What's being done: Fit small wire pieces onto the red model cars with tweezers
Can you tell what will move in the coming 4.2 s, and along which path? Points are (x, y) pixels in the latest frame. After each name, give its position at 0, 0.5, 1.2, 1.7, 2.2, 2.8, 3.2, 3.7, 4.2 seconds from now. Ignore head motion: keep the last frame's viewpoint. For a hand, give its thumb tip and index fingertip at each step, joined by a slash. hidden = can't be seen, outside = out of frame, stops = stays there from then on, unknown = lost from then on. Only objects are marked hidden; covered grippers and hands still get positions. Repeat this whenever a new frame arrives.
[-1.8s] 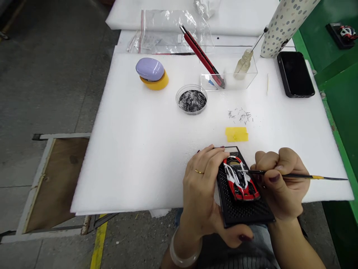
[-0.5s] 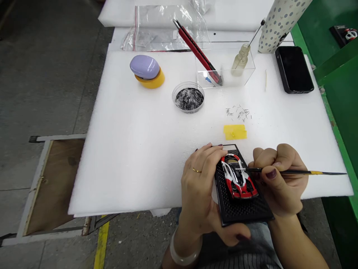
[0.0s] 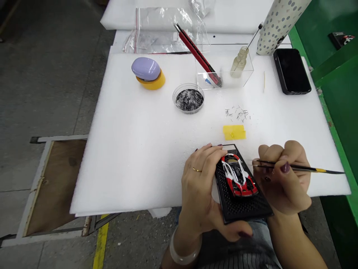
black tweezers with yellow band: (298, 167) (318, 203) outside hidden hidden (264, 223) (275, 55) (355, 159) (290, 170)
red model car on black base: (239, 178) (284, 195) hidden outside outside outside outside hidden hidden
red model car on black base: (343, 39) (343, 39) (343, 39) outside outside (235, 209) (235, 187) (232, 186) (232, 183)
glue needle with dark ball end: (254, 37) (254, 37) (254, 37) (254, 37) (254, 37) (254, 37) (256, 40) (275, 147) (251, 170)
left hand: (260, 244)/(230, 154) (294, 205)/(257, 161) (235, 177)/(229, 158) (226, 171)/(228, 158) (232, 176)/(232, 162) (216, 194)/(213, 170) (233, 217)/(232, 165) (230, 215)/(231, 161) (230, 209)/(230, 161)
right hand: (279, 162)/(284, 167) (276, 189)/(289, 190) outside outside outside (242, 204)/(253, 209) (258, 44)/(254, 56) (309, 109)/(316, 133) (259, 150)/(270, 161)

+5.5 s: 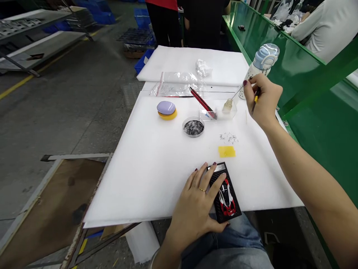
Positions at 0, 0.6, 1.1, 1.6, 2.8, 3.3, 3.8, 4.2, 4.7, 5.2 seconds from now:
black tweezers with yellow band: (257, 95) (248, 102) (225, 123) (237, 120) (238, 118) (238, 119) (238, 119) (241, 120) (263, 149) (270, 168)
glue needle with dark ball end: (238, 91) (232, 96) hidden hidden (231, 97) stops
left hand: (226, 224)/(224, 174) (211, 251)/(210, 222) (280, 231)/(276, 211) (313, 202)/(312, 189) (241, 234)/(224, 169) (242, 230)/(223, 170) (243, 232)/(223, 170) (244, 231)/(223, 170) (215, 171)/(217, 165) (225, 173)/(226, 175)
right hand: (243, 84)/(247, 91) (233, 93)/(238, 97) (217, 113)/(216, 116) (233, 115)/(234, 112) (221, 126)/(228, 129) (219, 125)/(227, 129) (222, 126)/(226, 129) (220, 124)/(228, 129) (233, 149)/(243, 152) (241, 166)/(251, 170)

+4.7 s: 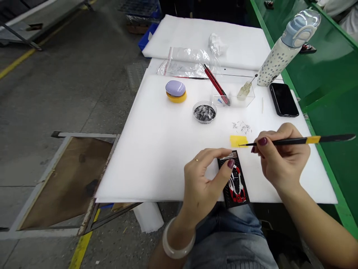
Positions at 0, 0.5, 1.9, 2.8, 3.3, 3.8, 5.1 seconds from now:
black tweezers with yellow band: (296, 140) (305, 163) (310, 169) (271, 138) (294, 154) (279, 165) (269, 166)
red model car on black base: (235, 182) (235, 182) (235, 182) (234, 183) (239, 181) (240, 175) (239, 175)
left hand: (231, 160)/(233, 155) (243, 164)/(244, 166) (245, 179)/(245, 161) (233, 209)/(235, 163) (248, 219)/(234, 158) (257, 211)/(229, 154) (250, 197)/(228, 153)
right hand: (257, 138)/(267, 143) (267, 157)/(276, 163) (281, 166)/(285, 169) (244, 145)/(250, 142) (270, 151)/(276, 156) (262, 158)/(269, 168) (258, 162)/(264, 169)

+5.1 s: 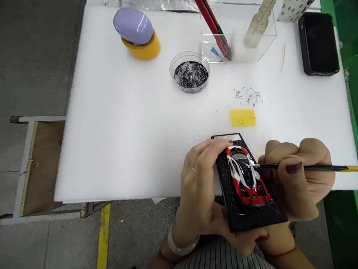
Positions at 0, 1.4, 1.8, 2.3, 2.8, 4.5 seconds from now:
black tweezers with yellow band: (310, 167) (313, 169) (325, 166) outside outside hidden
red model car on black base: (248, 178) (248, 178) (248, 177) (274, 177) outside outside
left hand: (265, 216)/(229, 140) (269, 235)/(232, 140) (284, 246)/(232, 141) (299, 200)/(275, 149) (275, 194)/(257, 136) (229, 165)/(229, 142)
right hand: (286, 159)/(295, 170) (282, 156)/(292, 173) (302, 158)/(310, 168) (319, 189)/(311, 186) outside outside

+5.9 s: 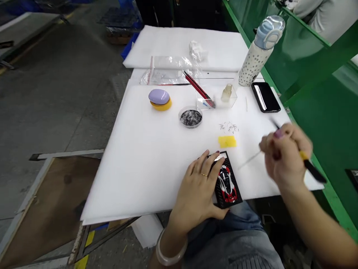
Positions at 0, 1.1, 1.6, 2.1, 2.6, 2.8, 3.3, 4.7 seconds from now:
black tweezers with yellow band: hidden (328, 118) (260, 77) (272, 89) (245, 103) (245, 103) (259, 108) (255, 133)
red model car on black base: (227, 182) (228, 182) (226, 178) (231, 167) (230, 170) stops
glue needle with dark ball end: hidden (260, 114) (233, 79) stops
left hand: (227, 210)/(223, 159) (228, 209)/(224, 162) (234, 214)/(222, 159) (253, 206)/(225, 156) (223, 173)/(223, 158) (223, 173)/(223, 159) (232, 179)/(224, 158) (258, 232)/(227, 161)

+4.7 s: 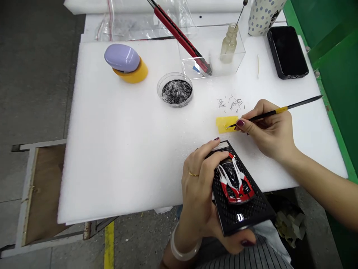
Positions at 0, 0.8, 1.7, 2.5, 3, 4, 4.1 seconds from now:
black tweezers with yellow band: (274, 112) (286, 156) (279, 159) stops
left hand: (274, 267)/(229, 155) (223, 170)/(220, 155) stops
right hand: (232, 123)/(245, 123) (262, 155)/(267, 163) (252, 158)/(264, 163) stops

